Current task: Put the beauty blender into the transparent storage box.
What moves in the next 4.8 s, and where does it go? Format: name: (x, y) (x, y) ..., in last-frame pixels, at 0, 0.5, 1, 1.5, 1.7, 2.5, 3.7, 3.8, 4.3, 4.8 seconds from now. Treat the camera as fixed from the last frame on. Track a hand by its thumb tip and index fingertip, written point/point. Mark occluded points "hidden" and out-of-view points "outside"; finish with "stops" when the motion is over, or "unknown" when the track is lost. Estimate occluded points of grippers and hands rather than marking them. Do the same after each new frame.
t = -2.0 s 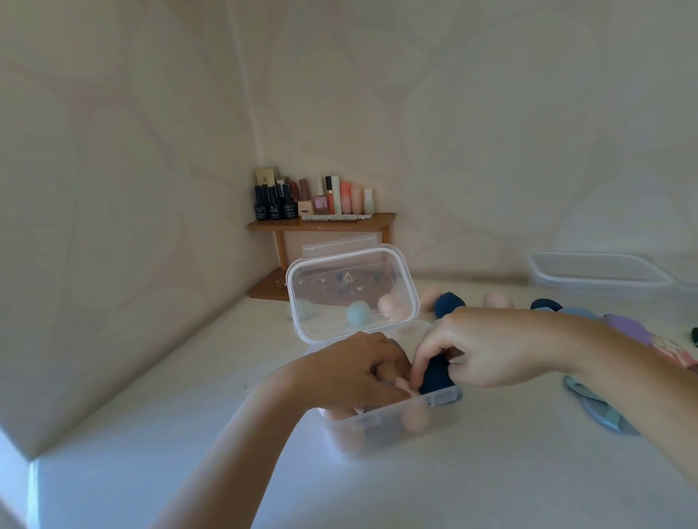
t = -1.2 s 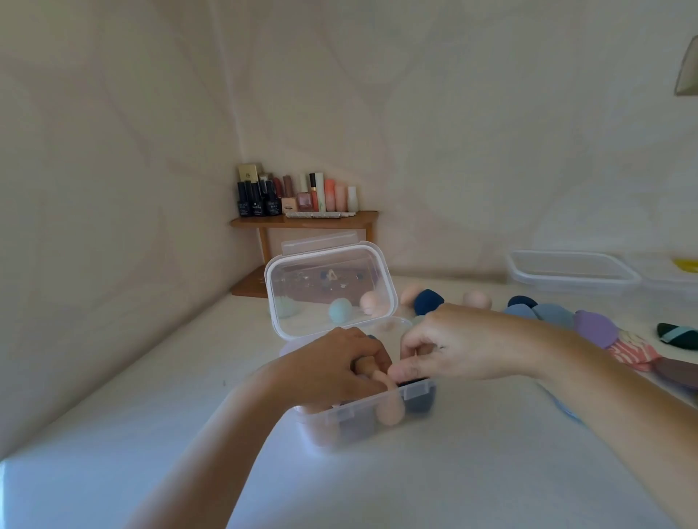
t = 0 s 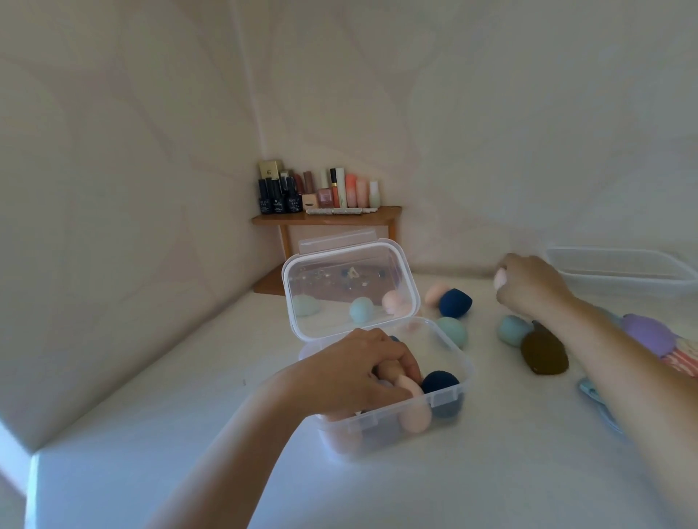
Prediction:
transparent storage box with hinged lid: (388, 395) (389, 398) (390, 402) (393, 406) (371, 401) (375, 391) (392, 402) (399, 406) (408, 414) (403, 398)
pale pink beauty blender: (502, 280) (424, 344) (436, 365) (425, 366) stops
peach beauty blender: (436, 294) (436, 294) (436, 294) (436, 294) (436, 294) (446, 293) (415, 330) (424, 351) (435, 361) (441, 369)
left hand: (411, 388)/(425, 378) (411, 388)/(414, 367) (419, 390)/(426, 369) (418, 388)/(413, 382) (404, 384)/(396, 379) (400, 373)/(397, 365) (418, 386)/(445, 363) (429, 393)/(451, 368) (435, 386)/(440, 366) (311, 273)/(309, 270)
right hand: (506, 289)/(502, 276) (421, 361)/(403, 337) (435, 362)/(437, 352) (416, 356)/(431, 364) (435, 261)/(441, 278) (447, 299)/(436, 290) (416, 338)/(426, 341) (429, 345)/(426, 343) (437, 350)/(442, 362) (477, 412)/(447, 308)

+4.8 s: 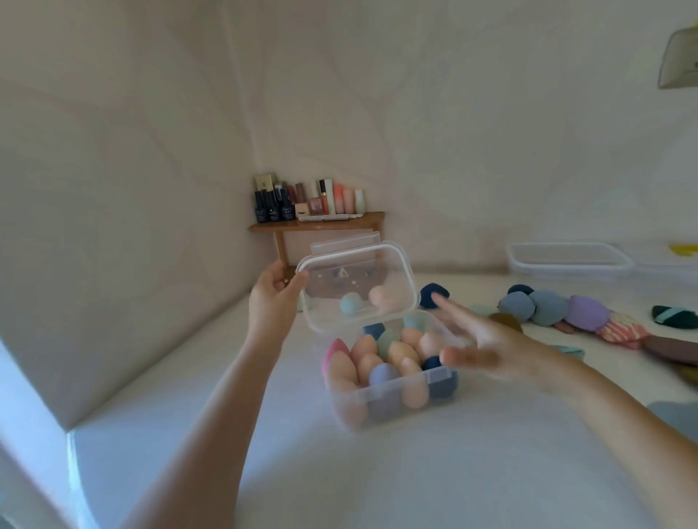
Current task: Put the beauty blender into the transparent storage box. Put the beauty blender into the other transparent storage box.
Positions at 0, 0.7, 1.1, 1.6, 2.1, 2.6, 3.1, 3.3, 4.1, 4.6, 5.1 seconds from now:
transparent storage box with hinged lid: (386, 371) (417, 381) (424, 389) (428, 390) (431, 390) (431, 336) (449, 219) (460, 233) (470, 263) stops
transparent storage box with hinged lid: (569, 266) (569, 266) (569, 266) (569, 266) (569, 266) (569, 266) (568, 263) (562, 263) (564, 254) (551, 228) (497, 316)
navy beauty blender: (440, 376) hidden hidden hidden hidden (494, 349) (486, 234) (490, 249) (493, 280) stops
left hand: (305, 268)/(303, 266) (392, 350)/(394, 325) (454, 427)/(413, 321) (451, 421)/(434, 321) (456, 417)/(433, 320) (450, 378)/(445, 266) (453, 249)/(465, 182) (459, 259)/(475, 202) (474, 285)/(480, 242) (537, 253)/(493, 178) (501, 351)/(455, 283)
right hand: (435, 362)/(419, 293) (444, 415)/(424, 340) (481, 432)/(451, 319) (487, 404)/(468, 349) (488, 403)/(476, 347) (525, 372)/(514, 300) (592, 274)/(587, 248) (574, 278)/(567, 256) (577, 267)/(573, 253) (583, 238)/(588, 215) (550, 332)/(538, 293)

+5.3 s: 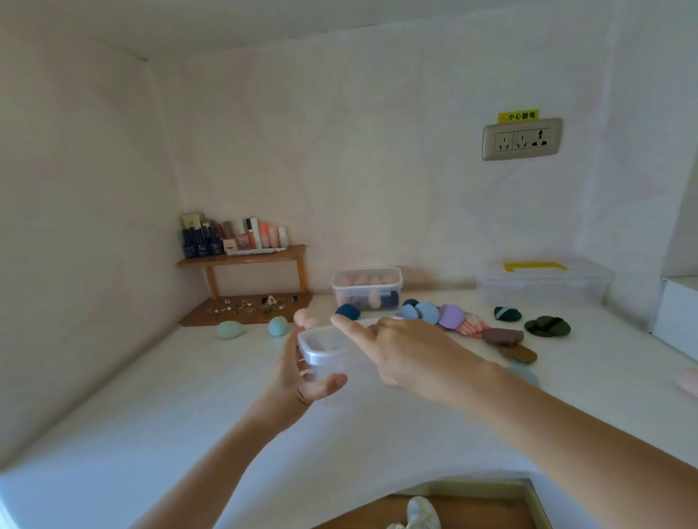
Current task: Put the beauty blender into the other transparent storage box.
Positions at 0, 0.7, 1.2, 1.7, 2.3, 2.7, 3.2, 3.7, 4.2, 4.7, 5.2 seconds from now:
transparent storage box with hinged lid: (351, 358) (351, 381) (371, 394) (415, 389) (420, 358) (422, 357) (423, 357) (419, 351) (384, 367) (370, 377) (367, 366)
sage green beauty blender: (379, 327) (379, 327) (379, 327) (379, 327) (379, 327) (379, 327) (349, 321) (382, 326) (352, 354) (330, 365) (333, 362)
left hand: (351, 377)/(324, 333) (344, 421)/(308, 353) (348, 430)/(331, 364) (379, 415)/(364, 344) (398, 377)/(379, 327) (360, 324)/(363, 306) (354, 325)/(344, 314) (387, 336)/(380, 318) (344, 365)/(343, 332) (326, 375)/(334, 362) (308, 322)/(309, 317)
right hand: (387, 350)/(332, 306) (356, 407)/(316, 365) (361, 335)/(357, 331) (429, 294)/(437, 303) (414, 299)/(418, 280) (416, 308)/(405, 295) (406, 315)/(399, 311) (375, 331)/(381, 329) (360, 350)/(352, 347) (342, 358)/(334, 341) (335, 366)/(336, 337)

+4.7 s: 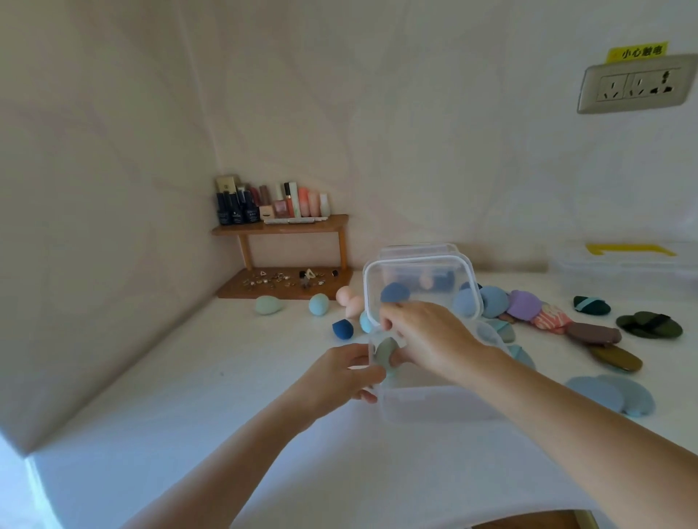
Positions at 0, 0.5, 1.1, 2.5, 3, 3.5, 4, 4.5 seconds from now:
light pink beauty blender: (354, 307) (355, 304) (355, 301) (393, 384) (391, 390) (391, 391) (391, 399) (391, 401)
light aqua beauty blender: (318, 304) (318, 304) (318, 304) (318, 304) (318, 304) (315, 293) (395, 353) (383, 372)
left hand: (384, 370)/(393, 356) (356, 302)/(356, 296) (357, 302)/(348, 294) (409, 379)/(403, 367) (328, 289)/(325, 282) (319, 280)/(314, 296) (397, 352)/(403, 337) (389, 381)/(393, 364)
right hand: (399, 349)/(390, 329) (391, 356)/(390, 323) (388, 352)/(389, 318) (414, 360)/(408, 356) (388, 376)/(394, 355) (388, 375)/(393, 352) (391, 385)/(389, 354) (388, 385)/(387, 360)

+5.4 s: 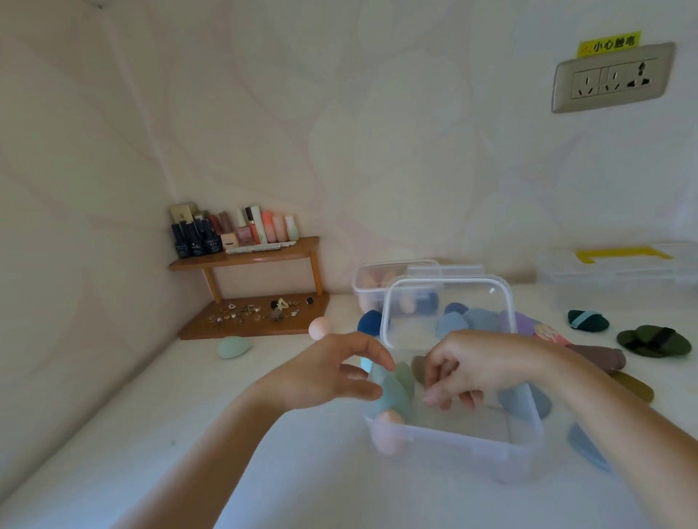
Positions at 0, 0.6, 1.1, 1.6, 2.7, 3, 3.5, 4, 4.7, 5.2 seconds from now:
transparent storage box with hinged lid: (452, 417) (446, 414) (447, 414) (429, 426) (446, 425) (446, 418) (446, 418) (446, 418) (446, 418) (437, 411)
peach pink beauty blender: (321, 328) (318, 323) (370, 328) (401, 371) (421, 382) (429, 382) (425, 378) (424, 379) (423, 371) hidden
pale green beauty blender: (232, 347) (232, 347) (232, 347) (232, 347) (232, 347) (232, 347) (275, 327) (333, 301) (425, 404) (414, 386)
left hand: (381, 388)/(394, 370) (326, 331)/(316, 313) (380, 338)/(373, 315) (415, 375)/(387, 352) (374, 386)/(386, 347) (380, 352)/(387, 343) (258, 341)/(239, 321) (343, 285)/(332, 289) (425, 400)/(429, 386) (419, 389)/(423, 372)
right hand: (419, 402)/(432, 400) (427, 369)/(438, 340) (428, 364)/(420, 336) (396, 390)/(377, 345) (421, 374)/(411, 340) (431, 378)/(423, 348) (411, 379)/(420, 348) (414, 386)/(418, 351) (414, 375)/(426, 369) (406, 400)/(427, 351)

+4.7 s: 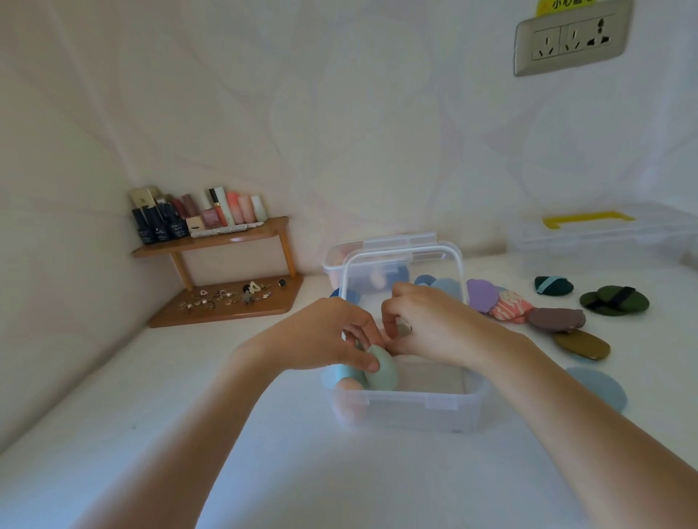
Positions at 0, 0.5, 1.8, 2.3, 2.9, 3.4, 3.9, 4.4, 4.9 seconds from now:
transparent storage box with hinged lid: (407, 384) (397, 377) (415, 369) (414, 368) (414, 368) (404, 373) (398, 372) (373, 385) (292, 397)
peach pink beauty blender: (383, 339) hidden (398, 331) (396, 333) (394, 335) (378, 342) (363, 348) (347, 355) (347, 355)
pale green beauty blender: (381, 369) (373, 354) (395, 353) hidden hidden hidden hidden (358, 372) (346, 386)
mint beauty blender: hidden hidden (375, 295) (378, 329) (386, 375) (382, 387) (381, 388) (359, 407) (359, 407)
left hand: (382, 366)/(388, 352) (379, 357)/(384, 340) (372, 297)/(385, 279) (400, 338)/(406, 316) (394, 358)/(407, 357) (396, 363)/(391, 358) (395, 369)/(377, 364) (323, 318)/(331, 330) (243, 332)/(252, 341)
right hand: (374, 343)/(387, 337) (368, 369)/(390, 320) (392, 371)/(408, 329) (390, 369)/(406, 328) (393, 361)/(403, 330) (384, 362)/(396, 328) (387, 362)/(385, 331) (362, 359)/(360, 341) (367, 290)/(362, 295)

